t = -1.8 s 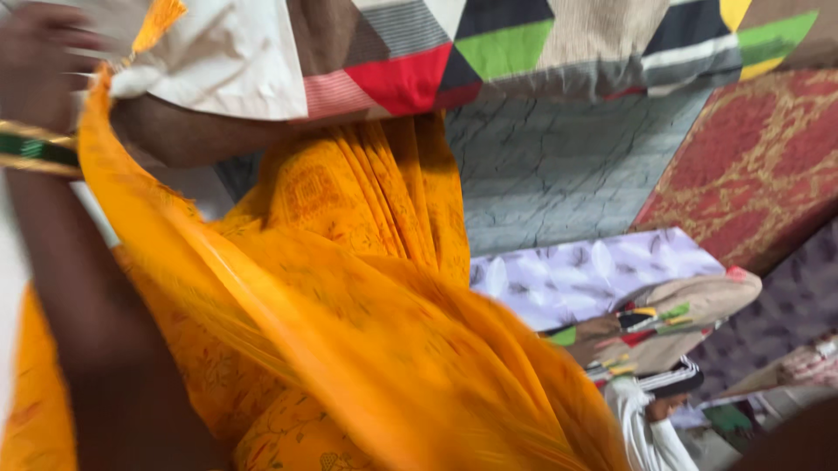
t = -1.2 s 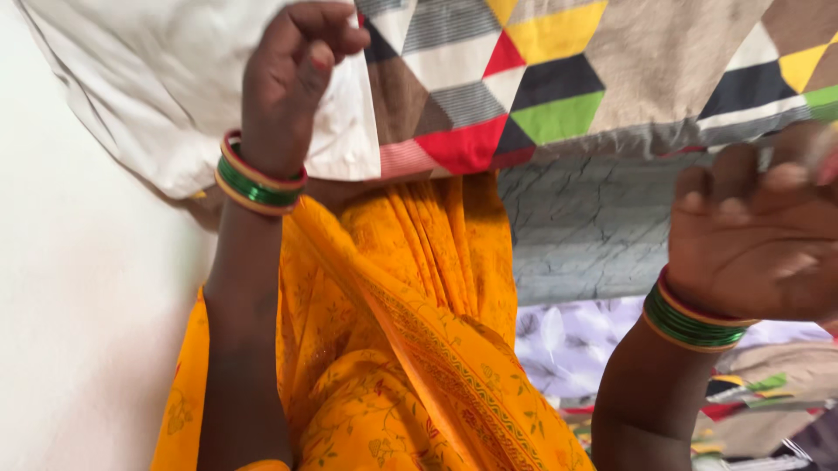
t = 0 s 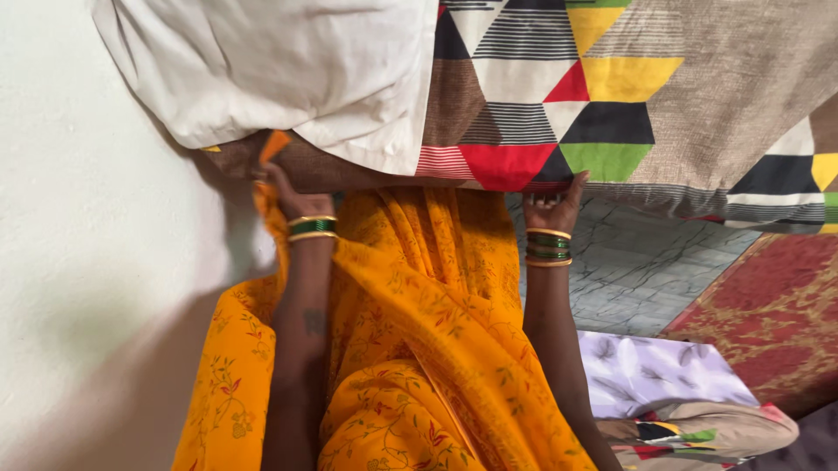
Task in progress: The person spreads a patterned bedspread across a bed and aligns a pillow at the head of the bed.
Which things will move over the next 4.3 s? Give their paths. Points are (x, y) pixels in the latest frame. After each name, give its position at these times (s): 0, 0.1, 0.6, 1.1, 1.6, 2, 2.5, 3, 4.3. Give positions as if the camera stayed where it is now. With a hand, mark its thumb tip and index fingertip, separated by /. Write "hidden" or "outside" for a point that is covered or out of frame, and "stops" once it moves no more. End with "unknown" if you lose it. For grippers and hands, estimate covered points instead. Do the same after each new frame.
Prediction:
geometric patterned bedspread: (602, 98) (598, 106) (656, 113) (600, 105) (632, 66) (664, 63) (695, 55) (784, 58) (738, 65)
left hand: (269, 166)/(282, 158) (229, 167)/(253, 148) (276, 164)/(253, 154) (604, 89)/(633, 57) (555, 218)/(608, 170) (565, 208)/(609, 170) (644, 208)/(666, 147) (623, 198)/(653, 145) (622, 198)/(653, 145)
right hand: (588, 177)/(563, 171) (591, 174)/(569, 163) (592, 199)/(579, 198) (674, 206)/(652, 201) (646, 214)/(645, 201) (750, 236)/(729, 201) (707, 244)/(710, 230) (794, 242)/(761, 208) outside/(821, 214)

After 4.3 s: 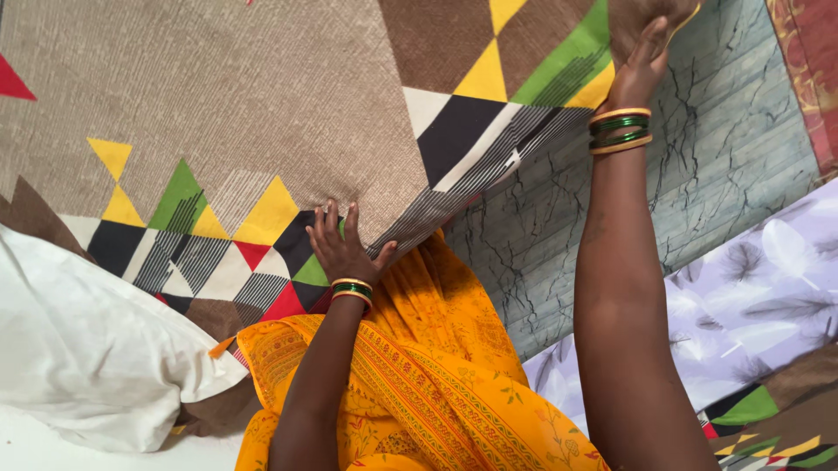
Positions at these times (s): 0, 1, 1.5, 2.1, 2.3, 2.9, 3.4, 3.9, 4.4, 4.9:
geometric patterned bedspread: (288, 137) (283, 102) (305, 69) (309, 78) (316, 62) outside outside outside (386, 7) outside
left hand: (397, 238)/(351, 202) (398, 246)/(354, 208) (396, 245)/(354, 208) (493, 174)/(442, 117) (559, 124)/(525, 35) (533, 129)/(511, 44) (533, 126)/(513, 44) (537, 125)/(516, 43) stops
right hand: (662, 25)/(651, 10) outside/(666, 28) outside/(660, 28) outside/(655, 32) outside/(648, 29) (669, 35)/(643, 43) outside outside outside outside

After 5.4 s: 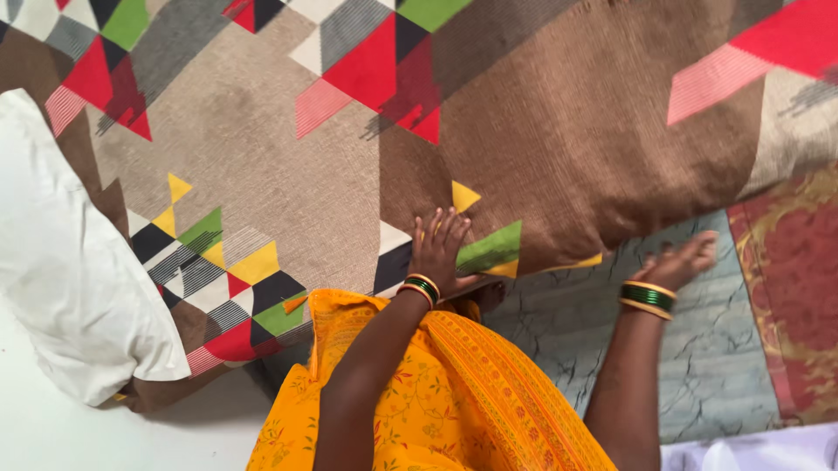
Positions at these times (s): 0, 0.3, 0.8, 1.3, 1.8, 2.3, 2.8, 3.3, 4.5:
geometric patterned bedspread: (393, 144) (392, 133) (407, 129) (404, 134) (408, 137) (413, 142) (446, 129) (510, 87) (525, 99)
left hand: (480, 279)/(464, 218) (479, 278)/(465, 218) (479, 280)/(465, 219) (480, 284)/(465, 223) (478, 281)/(465, 222) (479, 283)/(464, 223) (643, 191)/(606, 143) (632, 183)/(597, 147) (625, 182)/(598, 145)
right hand: (716, 234)/(699, 236) (729, 141)/(744, 195) (712, 145)/(742, 198) (719, 143)/(745, 186) (715, 150)/(740, 192) (716, 145)/(738, 174) (708, 150)/(732, 172) (709, 188)/(702, 187) outside

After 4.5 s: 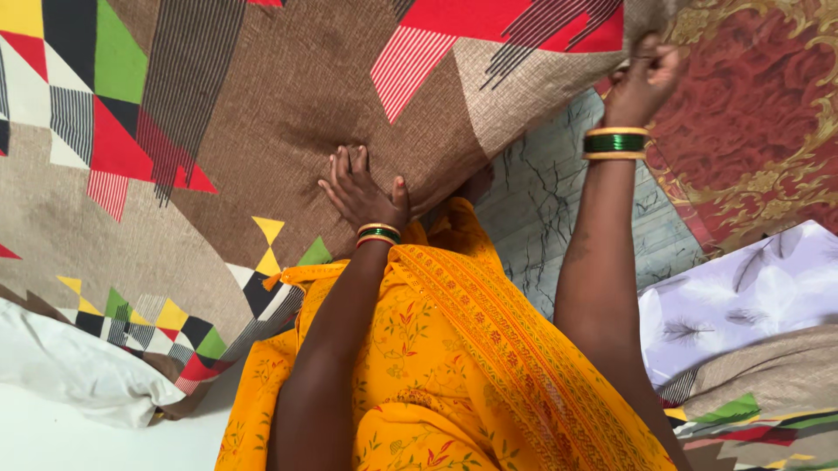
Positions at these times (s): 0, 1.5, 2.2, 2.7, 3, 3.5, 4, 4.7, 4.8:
geometric patterned bedspread: (249, 150) (264, 157) (258, 156) (214, 90) (245, 85) (250, 67) (242, 65) outside outside
left hand: (397, 173)/(358, 146) (399, 176)/(360, 149) (400, 178)/(357, 151) (403, 167)/(352, 137) (526, 87)/(460, 8) (555, 105)/(532, 11) (564, 106)/(531, 17) outside outside
right hand: (657, 35)/(647, 54) (553, 115)/(544, 128) (592, 51)/(595, 46) (709, 42)/(697, 62) outside outside outside outside outside

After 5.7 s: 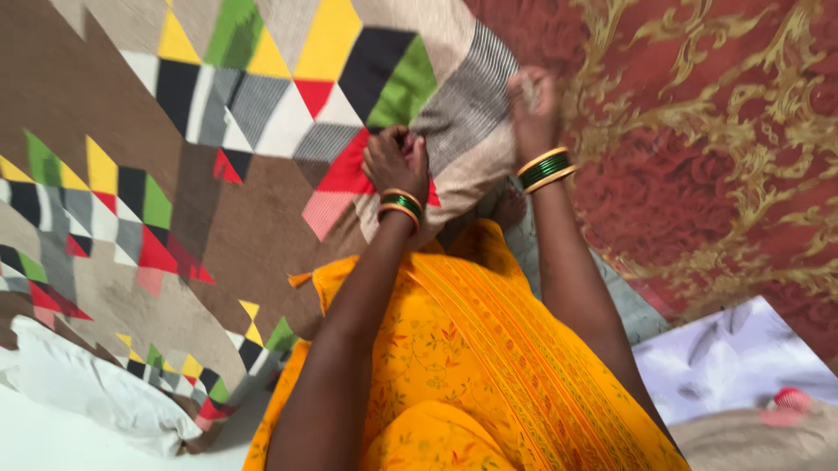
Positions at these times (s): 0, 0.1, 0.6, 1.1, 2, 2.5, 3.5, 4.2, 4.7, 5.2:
geometric patterned bedspread: (216, 177) (214, 178) (227, 175) (229, 177) (254, 190) (247, 183) (272, 186) (293, 188) (269, 197) (246, 180)
right hand: (513, 80)/(521, 81) (513, 77)/(516, 97) (562, 67)/(571, 66) (546, 87)/(545, 97) (432, 76)/(465, 42) (439, 77)/(472, 49) (498, 47)/(509, 54) (429, 20)/(436, 21) (519, 76)/(526, 68) (527, 87)/(511, 85)

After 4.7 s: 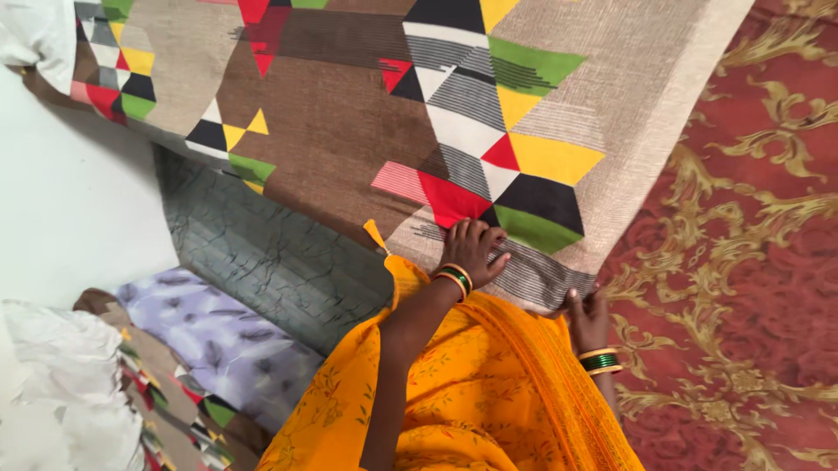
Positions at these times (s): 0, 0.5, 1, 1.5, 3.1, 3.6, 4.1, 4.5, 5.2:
geometric patterned bedspread: (393, 118) (400, 94) (395, 105) (398, 132) (416, 149) (472, 195) (430, 137) (426, 156) (409, 162)
left hand: (508, 257)/(501, 234) (508, 255)/(502, 233) (537, 313)/(553, 307) (544, 321)/(549, 321) (603, 190)/(626, 188) unknown
right hand: (575, 290)/(582, 291) (571, 305)/(568, 293) (592, 306)/(590, 299) (593, 302)/(603, 301) (568, 279)/(566, 279) (560, 303)/(553, 299) (558, 318)/(564, 316) (635, 219)/(669, 211) (601, 174)/(657, 173)

